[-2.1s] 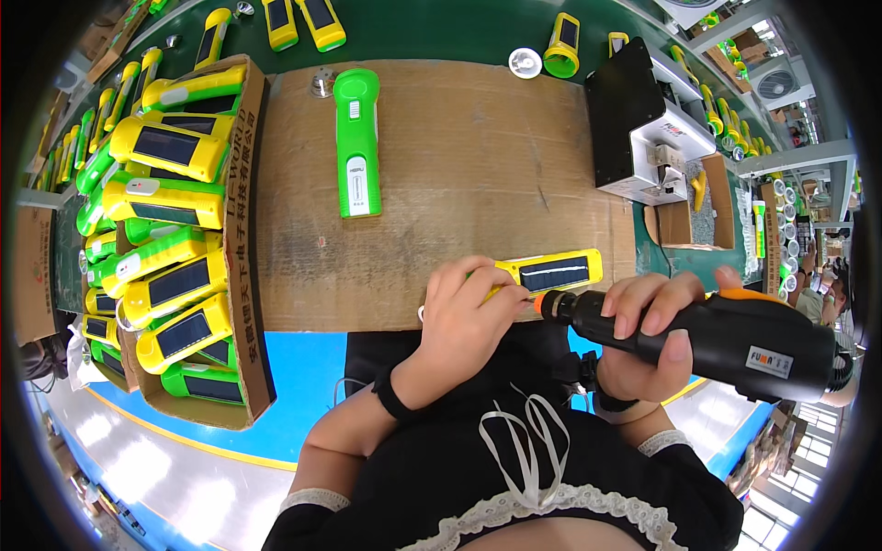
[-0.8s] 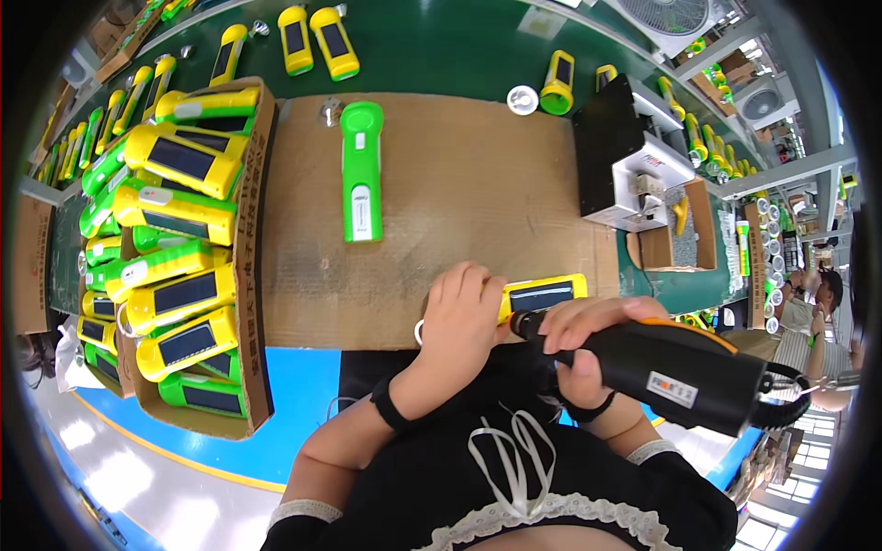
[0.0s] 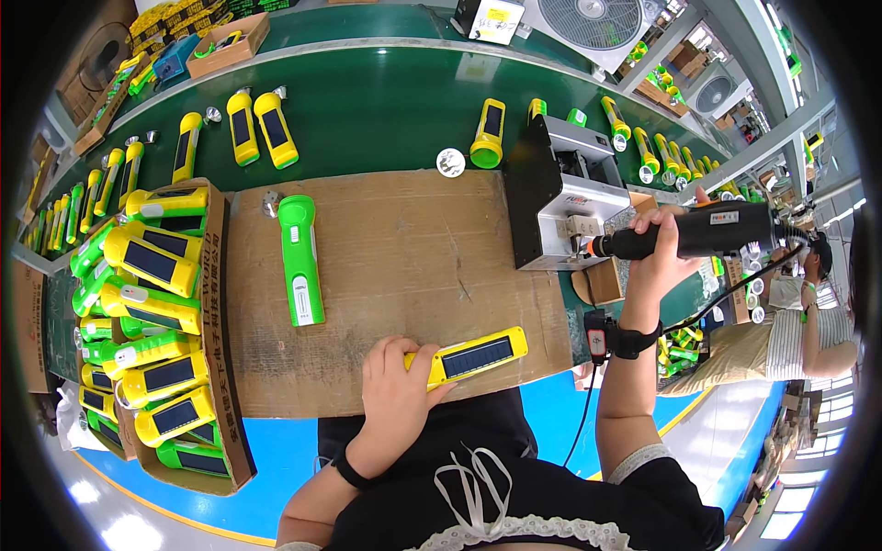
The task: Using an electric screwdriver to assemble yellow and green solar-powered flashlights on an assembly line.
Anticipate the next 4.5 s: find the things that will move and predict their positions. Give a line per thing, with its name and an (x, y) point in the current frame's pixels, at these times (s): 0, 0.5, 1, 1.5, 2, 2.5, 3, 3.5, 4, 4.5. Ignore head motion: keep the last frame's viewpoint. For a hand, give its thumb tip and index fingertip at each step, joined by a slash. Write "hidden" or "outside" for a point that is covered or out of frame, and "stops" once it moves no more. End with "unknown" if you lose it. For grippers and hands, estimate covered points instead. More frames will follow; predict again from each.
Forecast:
black electric screwdriver: (685, 234) (675, 301) (587, 376) (573, 363) (530, 331) (692, 359) (659, 374) (656, 359) (722, 273) (675, 211)
yellow and green solar flashlight: (458, 362) (458, 362) (449, 365) (439, 368) (440, 365) (401, 298) (440, 118) (454, 105) (437, 108) (437, 108)
yellow and green solar flashlight: (300, 260) (300, 260) (300, 260) (300, 260) (300, 260) (300, 260) (300, 260) (300, 260) (300, 260) (341, 289)
left hand: (446, 384)/(433, 351) (449, 382)/(438, 350) (448, 385)/(440, 352) (444, 381)/(440, 350) (442, 377)/(432, 343) (403, 344)/(373, 318) (458, 170)/(445, 132) (483, 146)/(463, 126) (449, 214)/(436, 183) (380, 352)/(371, 303)
right hand: (669, 213)/(699, 188) (653, 292)/(673, 233) (525, 382)/(573, 300) (496, 369)/(537, 296) (451, 354)/(468, 301) (654, 368)/(678, 304) (617, 365)/(649, 332) (617, 348)/(649, 317) (699, 261)/(711, 227) (639, 215)/(659, 176)

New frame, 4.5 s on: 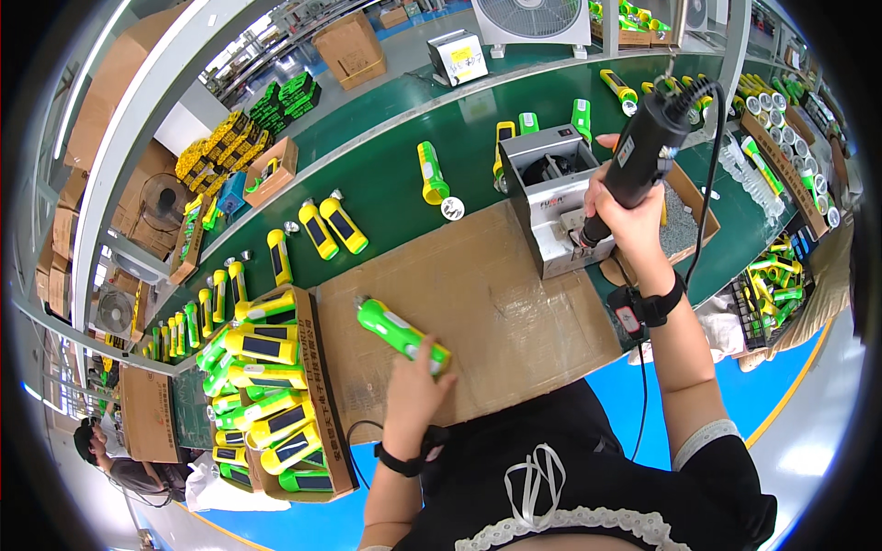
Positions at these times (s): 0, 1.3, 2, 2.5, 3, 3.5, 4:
black electric screwdriver: (634, 165) (620, 346) (586, 335) (581, 325) (638, 324) (643, 176) (606, 343)
yellow and green solar flashlight: (402, 336) (479, 373) (471, 370) (475, 371) (494, 381) (467, 383) (470, 383)
left hand: (447, 378)/(430, 342) (501, 383)/(483, 361) (500, 375)/(483, 361) (502, 382)/(487, 360) (507, 390)/(501, 366) (527, 379)/(516, 351) (531, 378)/(516, 351)
right hand: (597, 190)/(603, 141) (584, 365)/(615, 279) (539, 349)/(565, 288) (535, 346)/(554, 291) (580, 350)/(606, 272) (604, 179)/(620, 135) (571, 359)/(603, 272)

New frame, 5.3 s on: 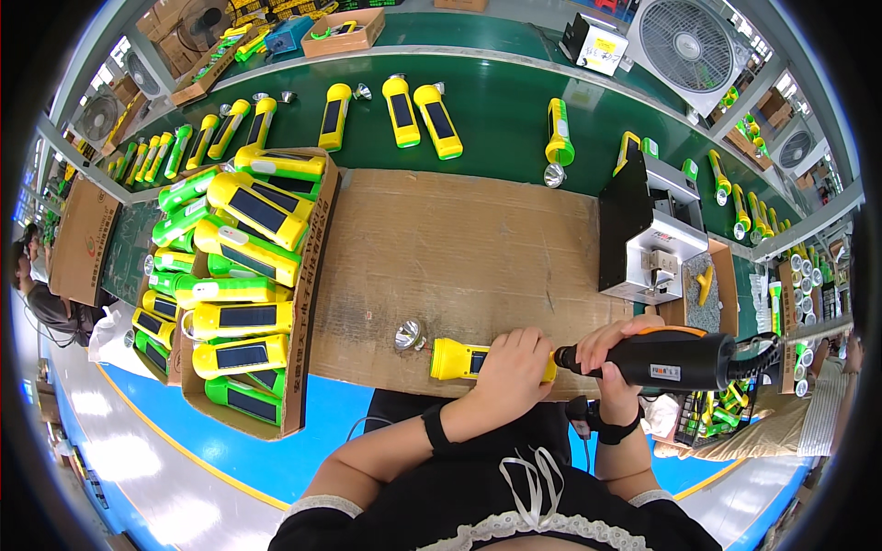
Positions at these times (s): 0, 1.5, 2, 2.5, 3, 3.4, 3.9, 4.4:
black electric screwdriver: (650, 360) (746, 317) (753, 292) (737, 292) (640, 411) (639, 407) (616, 403) (761, 384)
yellow and green solar flashlight: (492, 362) (490, 363) (492, 360) (527, 355) stops
left hand: (547, 379)/(551, 348) (539, 375)/(544, 347) (476, 375)/(479, 338) (517, 372)/(515, 341) (516, 371)/(516, 340) (517, 371)/(516, 340) (510, 368)/(514, 342) (516, 376)/(513, 343)
right hand: (595, 366)/(627, 326) (715, 298)/(739, 268) (729, 267)/(753, 249) (714, 284)/(731, 247) (591, 410)/(646, 347) (592, 404)/(645, 342) (545, 397)/(595, 347) (755, 377)/(789, 324)

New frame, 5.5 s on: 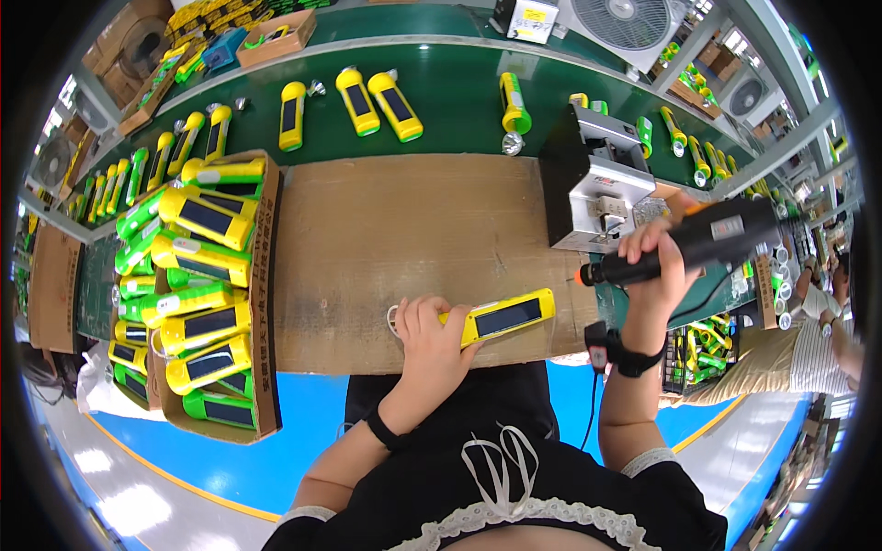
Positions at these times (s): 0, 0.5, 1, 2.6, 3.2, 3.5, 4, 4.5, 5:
black electric screwdriver: (689, 245) (601, 307) (599, 295) (566, 258) (717, 325) (701, 331) (677, 320) (687, 325) (704, 224)
yellow and green solar flashlight: (485, 321) (472, 318) (472, 321) (477, 318) (497, 118) stops
yellow and green solar flashlight: (394, 106) (394, 106) (394, 106) (394, 106) (400, 105) (410, 104) (457, 166) (430, 290) (403, 301)
left hand: (477, 340)/(466, 309) (479, 334)/(464, 305) (477, 335)/(467, 304) (456, 327)/(446, 291) (426, 104)/(385, 103) (421, 116)/(396, 109) (444, 214)/(440, 149) (412, 321)/(411, 279) (419, 343)/(419, 296)
right hand: (660, 236)/(678, 188) (535, 307)/(583, 242) (534, 301)/(571, 233) (510, 277)/(544, 221) (687, 308)/(714, 285) (670, 312)/(698, 294) (636, 311)/(667, 278) (648, 314)/(680, 278) (678, 201)/(703, 181)

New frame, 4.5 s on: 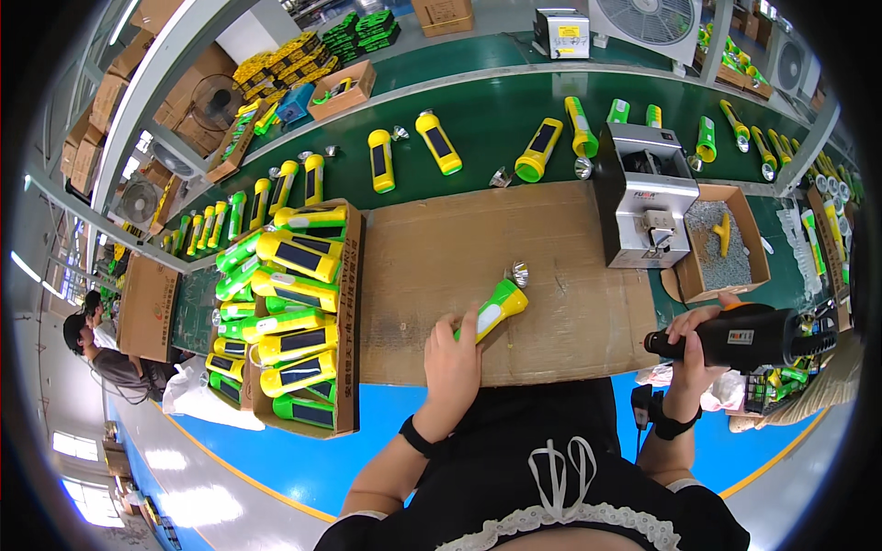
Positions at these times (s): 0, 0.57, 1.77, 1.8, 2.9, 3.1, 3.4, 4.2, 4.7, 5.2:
black electric screwdriver: (728, 339) (742, 225) (680, 327) (678, 326) (662, 318) (760, 281) (745, 215) (678, 300) (646, 264) (628, 245)
yellow and green solar flashlight: (489, 315) (466, 325) (520, 321) (519, 321) (524, 321) (522, 322) (521, 326) (524, 334) (522, 329) (522, 324)
left hand: (478, 343)/(474, 306) (484, 363)/(483, 321) (523, 303)/(513, 307) (524, 304)/(514, 307) (527, 302)/(519, 305) (524, 308)/(515, 305) (514, 345)/(514, 311) (513, 354)/(515, 325) (518, 343)/(513, 318) (516, 339)/(511, 313)
right hand: (685, 330)/(721, 289) (710, 206)/(737, 178) (642, 331)/(678, 267) (639, 329)/(675, 266) (613, 315)/(649, 270) (734, 264)/(771, 215) (712, 197)/(740, 168) (626, 304)/(662, 244) (590, 279)/(605, 237) (576, 276)/(589, 228)

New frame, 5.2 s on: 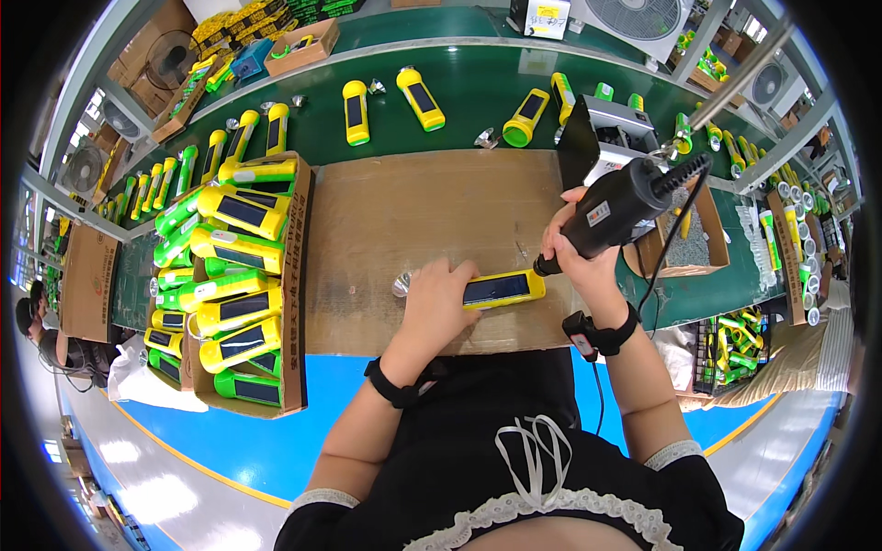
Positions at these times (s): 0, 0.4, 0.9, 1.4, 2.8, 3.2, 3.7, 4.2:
black electric screwdriver: (606, 214) (724, 214) (708, 186) (572, 314) (550, 306) (736, 271) (706, 175) (720, 220)
left hand: (477, 308)/(473, 279) (472, 321)/(467, 285) (468, 317)/(458, 284) (471, 313)/(461, 285) (472, 319)/(466, 287) (476, 327)/(465, 294) (471, 329)/(458, 296) (475, 324)/(466, 290)
right hand: (550, 241)/(567, 193) (700, 192)/(728, 165) (675, 179)/(689, 143) (517, 323)/(563, 243) (479, 311)/(505, 263) (690, 248)/(728, 208) (671, 179)/(689, 142) (690, 196)/(718, 170)

